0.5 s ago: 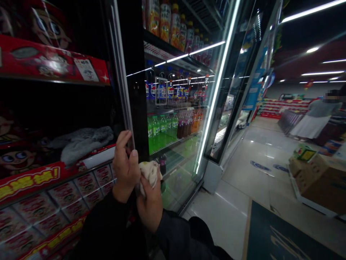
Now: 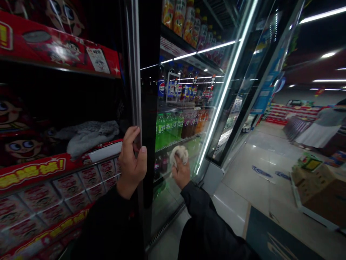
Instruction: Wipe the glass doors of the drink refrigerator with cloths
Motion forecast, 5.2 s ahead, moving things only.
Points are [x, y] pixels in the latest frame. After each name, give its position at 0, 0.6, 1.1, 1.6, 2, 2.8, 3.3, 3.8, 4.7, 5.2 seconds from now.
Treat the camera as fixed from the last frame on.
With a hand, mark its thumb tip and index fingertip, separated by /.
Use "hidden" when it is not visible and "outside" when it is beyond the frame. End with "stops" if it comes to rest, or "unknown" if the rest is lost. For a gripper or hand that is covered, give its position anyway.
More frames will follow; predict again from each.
cream spotted cloth: [179, 155] [166, 144] [191, 144] [176, 136] [186, 122] [192, 118] [166, 128] [200, 133] [174, 142] [160, 155]
right hand: [174, 165]/[173, 154] [158, 159]/[158, 144] [184, 153]/[185, 143] [167, 147]/[168, 134] [178, 133]/[176, 124] [186, 122]/[190, 112] [159, 144]/[154, 133] [194, 138]/[195, 131] [166, 154]/[165, 143] [149, 167]/[144, 158]

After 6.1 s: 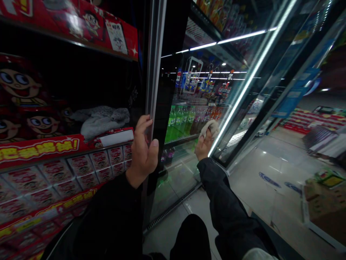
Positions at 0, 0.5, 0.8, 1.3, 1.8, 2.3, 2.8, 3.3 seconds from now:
cream spotted cloth: [210, 130] [214, 139] [212, 128] [172, 139] [204, 121] [217, 123] [186, 155] [163, 173]
right hand: [200, 137]/[203, 128] [209, 139]/[212, 134] [207, 130]/[211, 122] [163, 149]/[160, 140] [195, 132]/[197, 120] [213, 129]/[217, 123] [178, 159]/[183, 151] [159, 185]/[156, 175]

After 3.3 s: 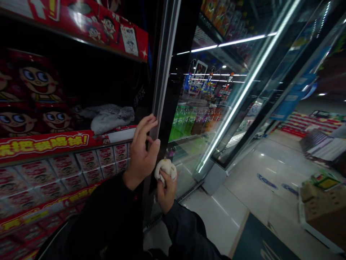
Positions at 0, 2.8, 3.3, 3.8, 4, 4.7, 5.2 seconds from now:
cream spotted cloth: [165, 170] hidden hidden [190, 195] [217, 195] outside outside
glass refrigerator door: [201, 110] [216, 100] [245, 123] [308, 159] outside outside outside
right hand: [161, 182]/[159, 172] [174, 146]/[170, 141] [193, 166]/[187, 152] [300, 234]/[282, 214] outside unknown

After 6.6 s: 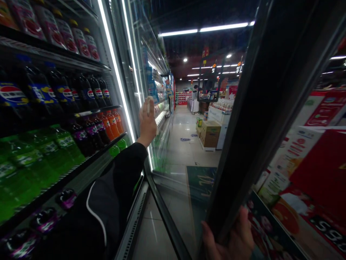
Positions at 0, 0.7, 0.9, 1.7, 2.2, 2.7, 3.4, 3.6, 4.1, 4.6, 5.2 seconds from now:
cream spotted cloth: [150, 105] [193, 137] [201, 136] [152, 115] [209, 151] [171, 132] [157, 115] [186, 138] [183, 141] [153, 114] [207, 157]
glass refrigerator door: [189, 116] [187, 113] [189, 113] [186, 113] [183, 111] [190, 113] [186, 113] [185, 114] [192, 115] [192, 114] [189, 113]
left hand: [152, 116]/[151, 101] [196, 161]/[204, 118] [219, 167]/[222, 129] [150, 113]/[152, 104] [209, 185]/[216, 143] [178, 138]/[177, 123] [155, 117]/[159, 111] [182, 155]/[193, 132] [192, 149]/[193, 141] [155, 118]/[153, 108] [203, 167]/[206, 138]
right hand: [201, 220]/[238, 208] [202, 218]/[239, 208] [205, 218]/[242, 207] [202, 218]/[233, 207] [201, 220]/[226, 205] [200, 219]/[236, 210] [203, 219]/[234, 211] [203, 219]/[232, 209] [203, 221]/[235, 212] [204, 222]/[236, 212] [202, 221]/[232, 211]

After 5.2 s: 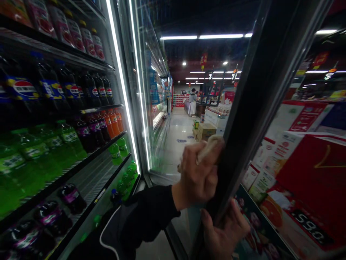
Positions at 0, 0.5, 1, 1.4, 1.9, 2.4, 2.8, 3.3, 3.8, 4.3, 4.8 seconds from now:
cream spotted cloth: [209, 149] [173, 133] [155, 124] [207, 156] [169, 142] [151, 132] [196, 169] [177, 145] [155, 132] [167, 131] [175, 134]
glass refrigerator door: [190, 114] [195, 116] [194, 118] [193, 117] [196, 118] [196, 118] [193, 117] [194, 117] [197, 116] [189, 117] [192, 115]
left hand: [205, 158]/[209, 134] [175, 139]/[175, 127] [159, 127]/[155, 119] [206, 168]/[215, 148] [172, 150]/[172, 140] [154, 132]/[152, 129] [192, 180]/[192, 160] [180, 156]/[180, 146] [156, 131]/[156, 127] [171, 134]/[168, 123] [181, 142]/[181, 131]
right hand: [200, 209]/[226, 200] [200, 211]/[228, 203] [202, 210]/[230, 202] [200, 212]/[229, 205] [200, 213]/[229, 206] [200, 213]/[230, 205] [200, 215]/[230, 211] [200, 214]/[235, 214] [202, 210]/[232, 206] [197, 210]/[224, 204] [195, 214]/[225, 208]

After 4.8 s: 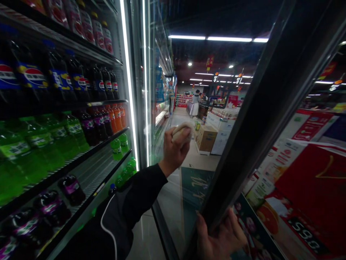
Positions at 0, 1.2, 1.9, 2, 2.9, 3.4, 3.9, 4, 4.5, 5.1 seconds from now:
cream spotted cloth: [182, 133] [214, 138] [164, 116] [162, 116] [191, 117] [160, 114] [221, 136] [216, 135] [166, 109] [166, 113]
left hand: [188, 142]/[189, 130] [221, 157]/[228, 137] [167, 119]/[164, 112] [165, 116]/[162, 110] [195, 126]/[196, 113] [163, 112]/[161, 109] [224, 156]/[248, 135] [220, 153]/[236, 136] [172, 112]/[170, 105] [167, 113]/[168, 106]

